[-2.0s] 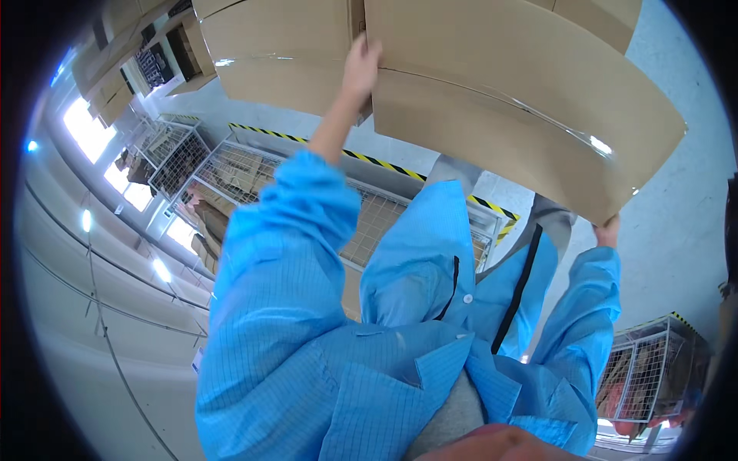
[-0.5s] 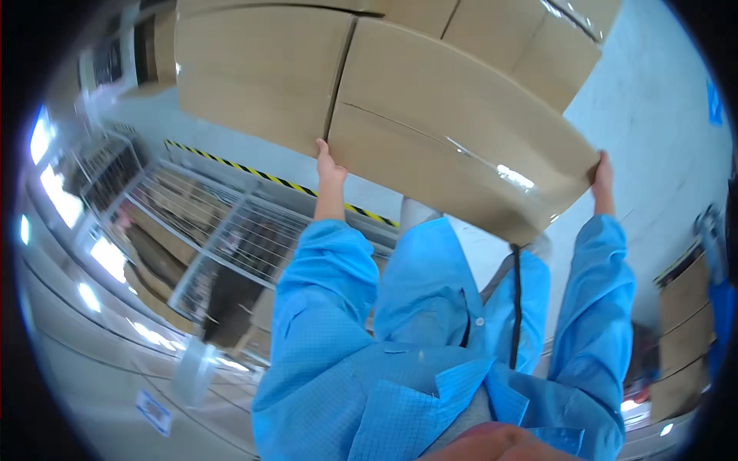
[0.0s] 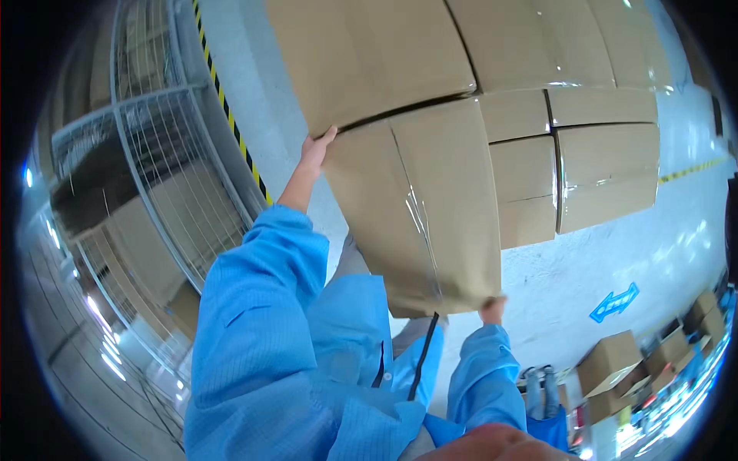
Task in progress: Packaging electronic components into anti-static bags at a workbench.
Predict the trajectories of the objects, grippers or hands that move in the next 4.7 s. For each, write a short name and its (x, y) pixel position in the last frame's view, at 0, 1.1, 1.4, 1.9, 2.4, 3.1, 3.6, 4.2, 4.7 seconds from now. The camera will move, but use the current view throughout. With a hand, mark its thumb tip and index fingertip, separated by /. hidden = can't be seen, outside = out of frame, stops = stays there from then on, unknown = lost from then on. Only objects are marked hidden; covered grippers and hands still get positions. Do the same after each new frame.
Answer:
large taped cardboard carton: (415, 207) (439, 211) (431, 211) (433, 211) (421, 203) (436, 198) (503, 199) stops
left hand: (335, 120)/(327, 116) (345, 117)/(334, 120) (347, 113)/(336, 117) (351, 111)/(331, 112) (345, 104)/(324, 107) (352, 103)/(323, 110) (377, 105)/(340, 112) (378, 105)/(344, 108) (377, 160)/(344, 155)
right hand: (508, 297)/(495, 292) (502, 296)/(491, 298) (500, 296)/(489, 298) (500, 293)/(493, 294) (482, 293)/(475, 297) (516, 254)/(547, 251) (399, 95)/(438, 47) (432, 88)/(475, 46) (434, 87)/(474, 67)

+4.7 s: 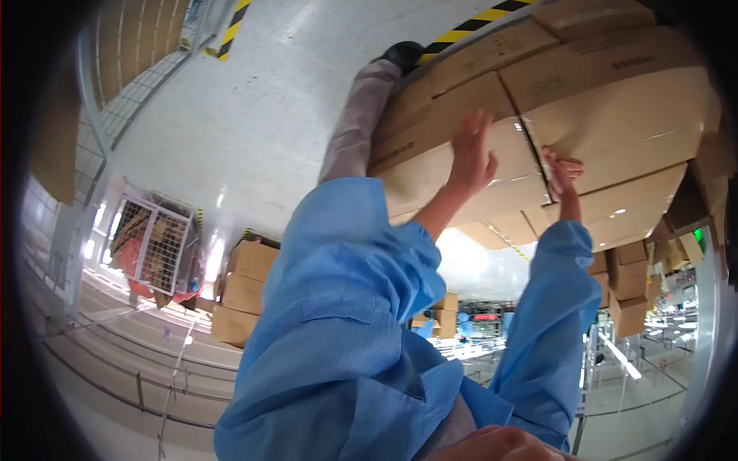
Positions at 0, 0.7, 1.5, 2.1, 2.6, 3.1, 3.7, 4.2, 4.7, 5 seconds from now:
large taped cardboard carton: (444, 167) (452, 172) (442, 165) (451, 155) (451, 151) (454, 154) (454, 160) (445, 144) stops
left hand: (486, 155)/(480, 118) (363, 223)/(342, 207) (365, 195)/(348, 176) (386, 178)/(362, 158) (388, 178)/(365, 160) (393, 180)/(372, 158) (402, 178)/(385, 149) (489, 151)/(488, 104) (386, 220)/(391, 204) (313, 276)/(317, 269)
right hand: (543, 146)/(555, 154) (556, 144)/(566, 147) (543, 155)/(578, 168) (542, 139)/(581, 163) unknown

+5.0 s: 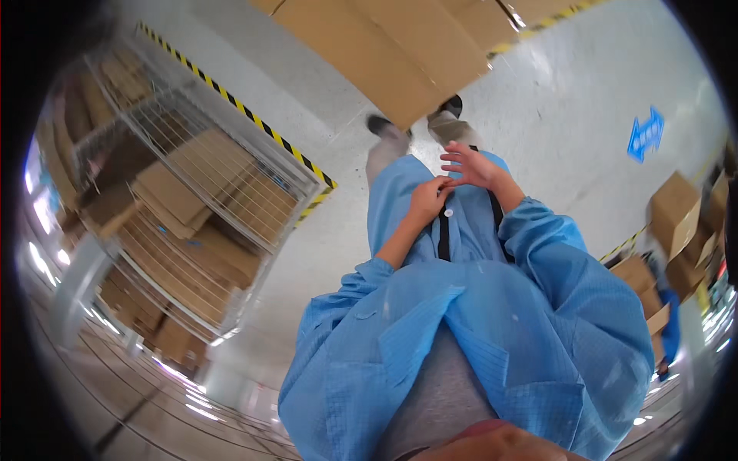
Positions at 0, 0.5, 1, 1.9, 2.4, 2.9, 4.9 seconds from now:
left hand: (451, 184)/(450, 175) (469, 257)/(465, 253) (518, 264)/(516, 262) (717, 166)/(709, 154) unknown
right hand: (454, 142)/(443, 147) (492, 228)/(468, 222) (547, 247)/(531, 242) (714, 130)/(705, 116) unknown

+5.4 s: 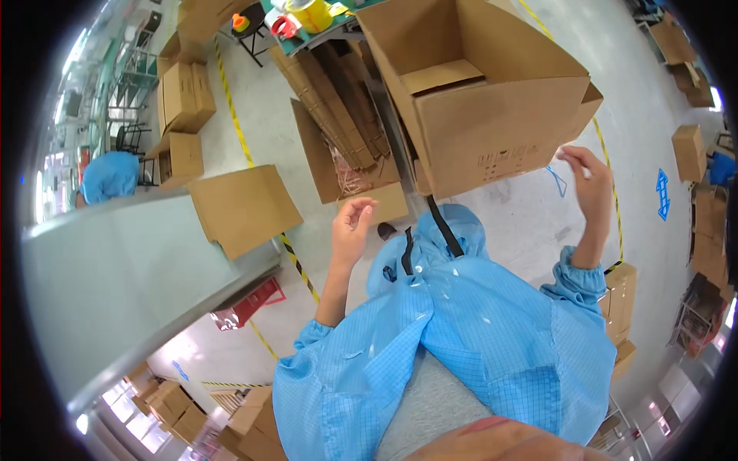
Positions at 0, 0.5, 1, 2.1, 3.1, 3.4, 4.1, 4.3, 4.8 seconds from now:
left hand: (368, 207)/(371, 202) (440, 104)/(421, 81) (442, 105)/(413, 83) (192, 305)/(189, 277) (163, 94)/(172, 87) (190, 50)/(197, 47) (204, 5)/(206, 5) outside outside
right hand: (572, 156)/(567, 151) (597, 137)/(598, 133) (550, 144)/(547, 156) (205, 329)/(181, 299) (204, 85)/(212, 69) (190, 42)/(189, 35) outside outside outside/(393, 7)

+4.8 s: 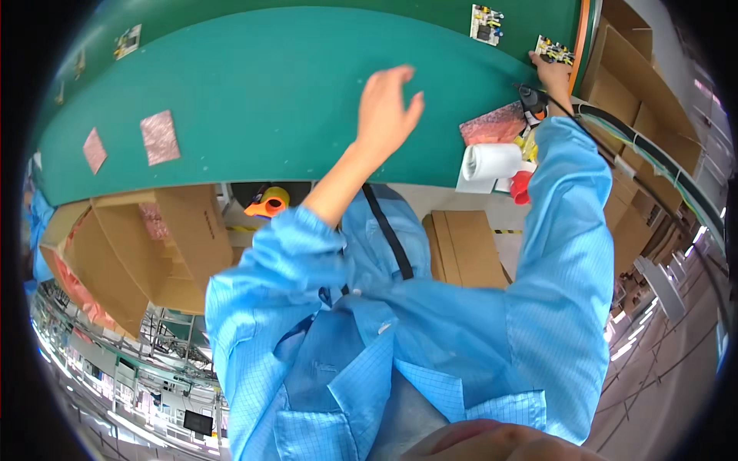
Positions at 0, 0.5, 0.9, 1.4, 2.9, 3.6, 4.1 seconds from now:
small circuit board: (547, 50) (547, 67) (475, 79) stops
small circuit board: (487, 24) (428, 21) (375, 25) (284, 89) stops
small circuit board: (564, 55) (564, 55) (582, 73) (585, 69) (354, 132) (377, 136) (378, 122)
pink anti-static bubble bag: (159, 137) (159, 137) (159, 137) (159, 137) (278, 151) (311, 158) (305, 162)
left hand: (418, 95)/(410, 73) (513, 44)/(501, 0) (387, 44)/(364, 6) (263, 166)/(221, 167) (305, 167)/(298, 149) (347, 167)/(342, 144) (344, 170)/(330, 144)
right hand: (527, 55)/(563, 67) (540, 78)/(563, 74) (569, 69)/(587, 72) (576, 70)/(581, 79) (362, 156)/(366, 122) (375, 125)/(390, 133) (380, 117)/(383, 111)

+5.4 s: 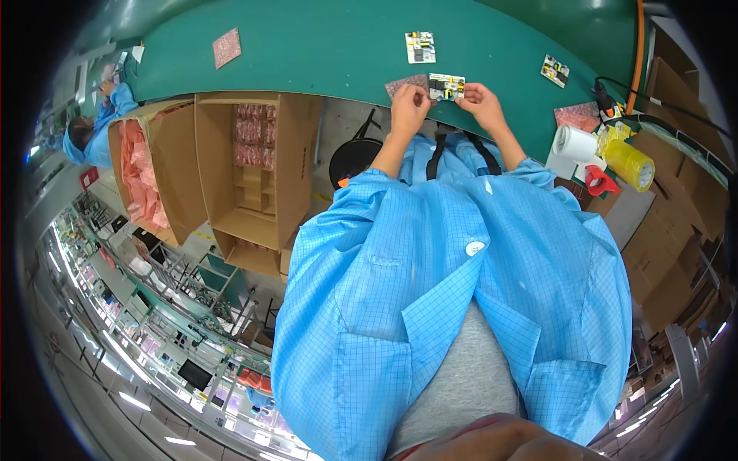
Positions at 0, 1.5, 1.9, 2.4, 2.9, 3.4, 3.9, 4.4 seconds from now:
small circuit board: (421, 47) (421, 47) (421, 47) (421, 47) (433, 45) (453, 52) (456, 49) (467, 55)
small circuit board: (446, 88) (401, 65) (407, 68) (384, 69) (328, 44) (294, 48) stops
pink anti-static bubble bag: (407, 88) (375, 58) (402, 66) (381, 68) (326, 45) (294, 48) stops
left hand: (427, 98)/(423, 96) (386, 70)/(384, 66) (406, 78)/(405, 73) (392, 79)/(385, 59) (330, 44)/(329, 45) (145, 147)/(140, 154) (180, 136)/(177, 147) (151, 144)/(145, 150)
right hand: (456, 99)/(461, 88) (408, 77)/(417, 71) (413, 82)/(426, 72) (398, 83)/(412, 72) (399, 42)/(416, 29) (437, 59)/(475, 49) (442, 55)/(471, 42) (452, 65)/(462, 58)

